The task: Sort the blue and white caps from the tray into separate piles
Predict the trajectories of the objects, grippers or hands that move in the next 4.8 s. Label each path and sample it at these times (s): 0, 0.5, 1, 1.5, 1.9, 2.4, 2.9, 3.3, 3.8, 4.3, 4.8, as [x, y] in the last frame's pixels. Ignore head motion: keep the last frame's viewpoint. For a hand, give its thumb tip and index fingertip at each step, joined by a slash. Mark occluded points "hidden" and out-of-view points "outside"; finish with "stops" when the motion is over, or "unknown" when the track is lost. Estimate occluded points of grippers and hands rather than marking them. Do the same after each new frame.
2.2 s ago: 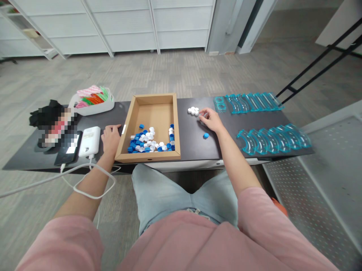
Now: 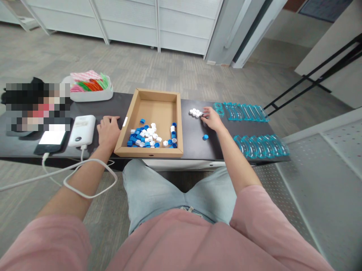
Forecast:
blue bottle cap: hidden hidden hidden [200, 122] [208, 134] [208, 135] stops
right hand: [201, 119]/[201, 110] [156, 124]/[150, 123] [147, 123]/[142, 124] [198, 119]/[198, 121] [209, 135]/[211, 135] [205, 141]/[205, 132] [205, 139]/[203, 131] [207, 139]/[204, 132] [208, 139]/[206, 129] [163, 138]/[159, 136] [146, 136]/[140, 134]

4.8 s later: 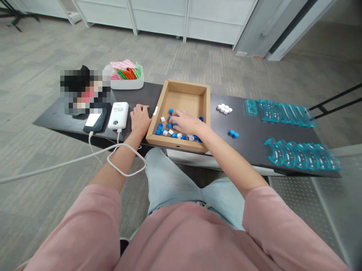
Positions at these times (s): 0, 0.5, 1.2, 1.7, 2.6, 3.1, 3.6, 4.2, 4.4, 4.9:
brown cardboard tray: [182, 114] [182, 114] [181, 114] [182, 116] [182, 117] [181, 118] [180, 120] stops
blue bottle cap: hidden hidden hidden hidden hidden [173, 121] [173, 121] [171, 122] [174, 123] [243, 128]
left hand: [151, 114]/[148, 107] [150, 114]/[148, 107] [143, 114]/[152, 115] [125, 105]/[148, 108] [128, 103]/[150, 107] [137, 107]/[148, 110] [150, 120]/[153, 119] [149, 115]/[148, 108] [147, 115]/[148, 109] [143, 114]/[145, 109]
right hand: [171, 128]/[166, 125] [167, 126]/[163, 127] [195, 149]/[199, 128] [206, 139]/[212, 118] [208, 139]/[218, 118] [205, 144]/[212, 123] [197, 155]/[201, 134] [172, 126]/[169, 121] [175, 124]/[170, 123] [239, 129]/[243, 127]

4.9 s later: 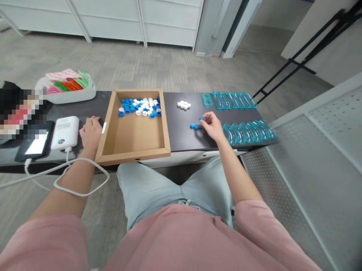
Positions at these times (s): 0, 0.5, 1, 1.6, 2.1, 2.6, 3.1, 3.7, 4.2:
blue bottle cap: [201, 119] [199, 124] [196, 123] stops
blue bottle cap: hidden hidden hidden hidden hidden [150, 117] [149, 121] [203, 123] [200, 125]
right hand: [199, 120]/[202, 118] [201, 126]/[199, 123] [200, 127]/[194, 123] [199, 127]/[194, 124] [188, 114]/[187, 112] [151, 119]/[151, 120] [149, 121]/[145, 120] [201, 126]/[201, 122] [200, 129]/[198, 121]

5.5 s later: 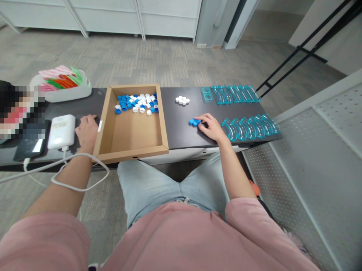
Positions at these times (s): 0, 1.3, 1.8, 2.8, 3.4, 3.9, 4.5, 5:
blue bottle cap: hidden [154, 109] [161, 98] [200, 126] [199, 126] [199, 125] [199, 126] hidden
right hand: [199, 125]/[192, 120] [152, 111]/[152, 108] [159, 103]/[160, 96] [200, 129]/[200, 128] [201, 128]/[198, 127] [201, 127]/[200, 126] [201, 127]/[200, 125] [162, 112]/[159, 111]

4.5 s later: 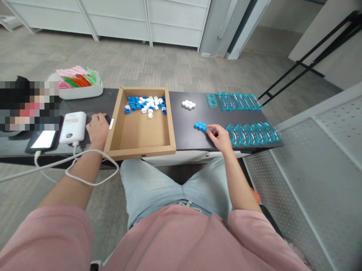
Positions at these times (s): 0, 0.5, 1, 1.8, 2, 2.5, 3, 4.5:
blue bottle cap: hidden hidden hidden [213, 118] [211, 132] [201, 134] [201, 132] [201, 131]
right hand: [206, 130]/[205, 129] [170, 114]/[167, 113] [159, 118]/[158, 118] [210, 121]/[213, 117] [207, 133]/[209, 131] [201, 135]/[198, 135] [202, 132]/[199, 132] [205, 130]/[202, 122]

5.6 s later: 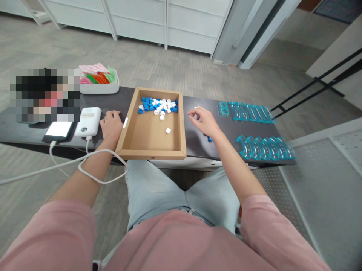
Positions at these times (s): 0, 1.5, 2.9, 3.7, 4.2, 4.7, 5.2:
right hand: [190, 117]/[186, 115] [203, 141]/[203, 136] [208, 139]/[209, 130] [209, 142]/[210, 129] [215, 137]/[215, 129] [213, 138]/[215, 130] [212, 138]/[214, 131]

